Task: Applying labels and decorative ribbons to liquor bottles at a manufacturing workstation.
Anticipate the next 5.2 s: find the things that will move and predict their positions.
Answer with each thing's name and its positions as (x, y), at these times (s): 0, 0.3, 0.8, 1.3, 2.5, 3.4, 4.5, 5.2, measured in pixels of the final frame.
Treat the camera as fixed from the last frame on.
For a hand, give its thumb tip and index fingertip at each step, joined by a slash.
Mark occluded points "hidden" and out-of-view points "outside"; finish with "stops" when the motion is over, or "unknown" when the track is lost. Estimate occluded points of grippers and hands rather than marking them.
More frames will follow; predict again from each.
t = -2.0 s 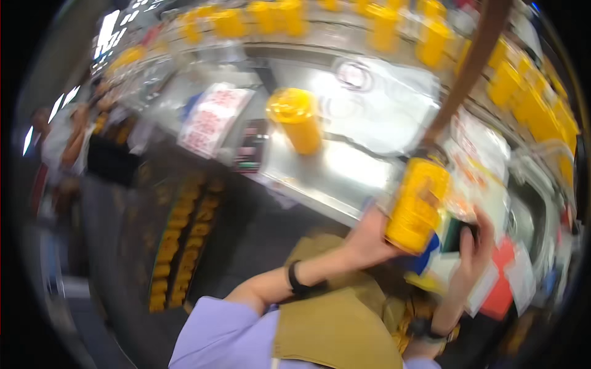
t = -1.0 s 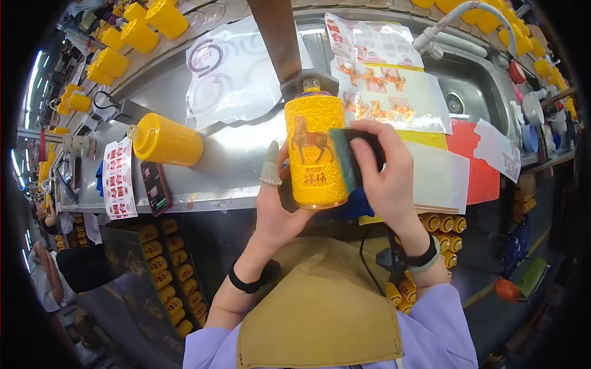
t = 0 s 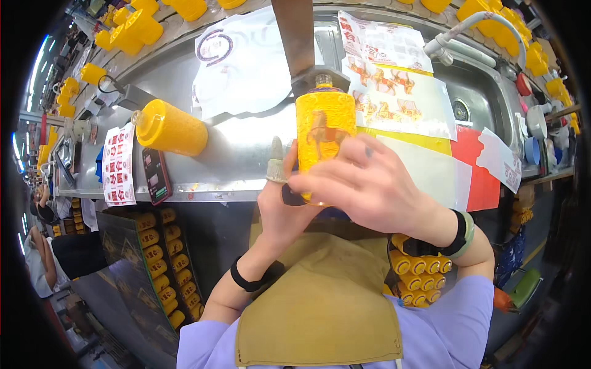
yellow bottle with horse and red character decals: (326, 137) (325, 148) (326, 146) (326, 145) (314, 161) (323, 143) stops
black scraper with green edge: (295, 192) (324, 115) (332, 186) (375, 172) (397, 188) (362, 197) (335, 85) (383, 198)
left hand: (336, 195)/(298, 142) (338, 195)/(293, 140) (331, 197)/(293, 142) (324, 195)/(317, 166) (283, 145)/(316, 136) (328, 200)/(275, 127) (320, 193)/(296, 146) (310, 199)/(316, 193)
right hand: (327, 185)/(310, 173) (341, 143)/(325, 129) (351, 205)/(340, 195) (382, 180)/(383, 169) (353, 221)/(375, 159) (319, 201)/(363, 176) (346, 94)/(338, 77) (386, 193)/(388, 178)

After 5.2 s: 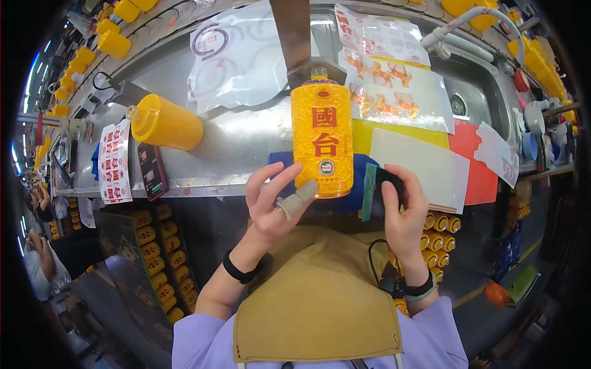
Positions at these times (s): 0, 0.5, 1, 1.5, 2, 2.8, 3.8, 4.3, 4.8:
yellow bottle with horse and red character decals: (322, 137) (321, 135) (322, 136) (322, 136) (352, 168) (419, 277) (382, 288) (393, 274) hidden
black scraper with green edge: (380, 191) (385, 177) (385, 157) (302, 70) (338, 157) (456, 284) hidden hidden (439, 234)
left hand: (306, 192)/(312, 186) (340, 202)/(339, 161) (352, 213)/(337, 150) (238, 158)/(273, 119) (241, 97)/(270, 101) (383, 298)/(417, 203) (300, 222)/(308, 180) (298, 231)/(292, 198) (180, 106)/(137, 106)
right hand: (383, 186)/(385, 171) (390, 171)/(394, 155) (387, 153)/(397, 130) (329, 81)/(315, 60) (335, 159)/(343, 134) (449, 291)/(452, 280) (389, 280)/(390, 278) (401, 270)/(398, 274) (417, 234)/(415, 222)

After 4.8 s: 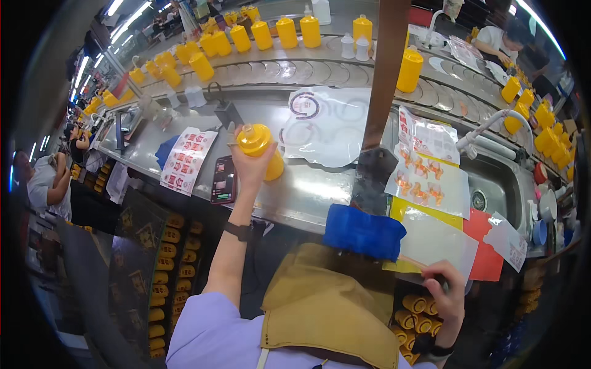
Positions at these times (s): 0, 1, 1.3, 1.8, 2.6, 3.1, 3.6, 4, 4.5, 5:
plain yellow embossed bottle: (261, 151) (373, 207) (374, 204) (375, 204) (375, 205) (374, 205) (375, 207) stops
black scraper with green edge: (442, 282) (397, 220) stops
curved purple ribbon decal: (304, 104) (304, 104) (304, 104) (304, 104) (303, 102) (308, 91) (362, 121) (354, 121) stops
left hand: (274, 145)/(240, 127) (368, 170)/(372, 181) (346, 159)/(337, 139) (341, 141)/(323, 125) (334, 120)/(322, 108) (313, 98)/(310, 96) (360, 125)/(361, 119) (291, 106)/(282, 98) (293, 107)/(286, 106) (290, 109)/(285, 105)
right hand: (425, 281)/(425, 272) (374, 212)/(400, 185) (374, 215)/(399, 184) (376, 214)/(400, 186) (375, 214)/(400, 186) (374, 215)/(398, 185) (376, 218)/(400, 189) stops

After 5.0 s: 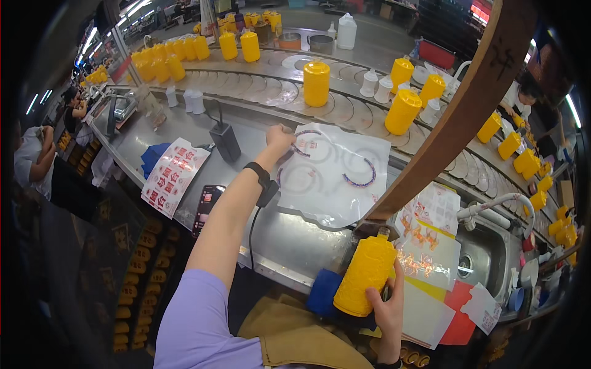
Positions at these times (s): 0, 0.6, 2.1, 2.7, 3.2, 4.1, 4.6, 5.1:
curved purple ribbon decal: (304, 142) (335, 143) (354, 201) (345, 206) stops
left hand: (293, 139)/(288, 133) (338, 141)/(332, 136) (349, 200)/(347, 185) (266, 197)/(245, 196) (316, 230)/(294, 216) (298, 227)/(213, 190) (237, 259)/(93, 255) (330, 272)/(300, 231)
right hand: (366, 290)/(394, 261) (366, 290)/(395, 259) (376, 282)/(398, 256) (383, 281)/(400, 255) (379, 286)/(399, 258) (374, 280)/(398, 252) stops

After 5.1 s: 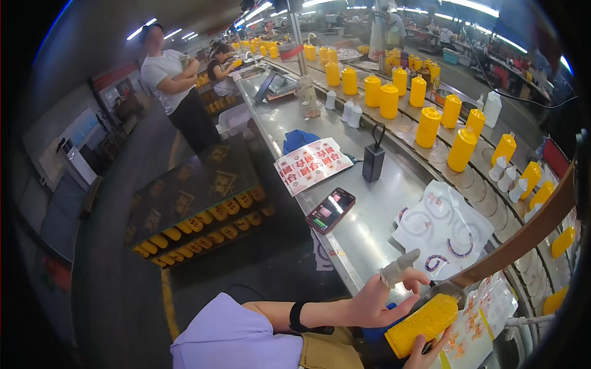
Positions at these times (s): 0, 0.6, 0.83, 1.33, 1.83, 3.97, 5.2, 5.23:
plain yellow embossed bottle: (422, 325) (424, 325) (423, 324) (424, 325) (424, 326) (442, 313) (422, 321) (422, 320)
left hand: (411, 298)/(418, 250) (412, 301)/(423, 267) (413, 300)/(422, 265) (392, 269)/(321, 208) (355, 200)/(234, 130) unknown
right hand: (421, 333)/(451, 322) (423, 332)/(452, 321) (424, 333)/(453, 321) (423, 333)/(453, 321) (422, 335)/(454, 322) (415, 347)/(447, 332) (421, 328)/(450, 317) (422, 328)/(451, 317)

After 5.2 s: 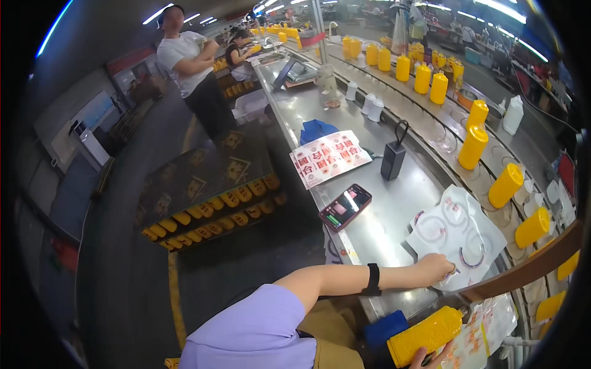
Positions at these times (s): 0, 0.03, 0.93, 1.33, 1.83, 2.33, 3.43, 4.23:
plain yellow embossed bottle: (426, 336) (426, 335) (429, 331) (412, 350) (416, 357) (426, 339) stops
curved purple ribbon decal: (452, 271) (452, 271) (454, 269) (454, 328) (450, 338) (435, 343) (434, 345) hidden
left hand: (442, 276)/(442, 273) (442, 276)/(442, 274) (454, 274)/(458, 262) (457, 333)/(463, 317) (450, 351)/(453, 333) (315, 310)/(185, 132) (398, 322)/(418, 101) (268, 306)/(135, 255)
right hand: (424, 345)/(453, 335) (424, 345)/(453, 335) (434, 348)/(461, 341) (438, 338)/(454, 329) (444, 347)/(454, 337) (444, 358)/(450, 351) (439, 361)/(447, 355) unknown

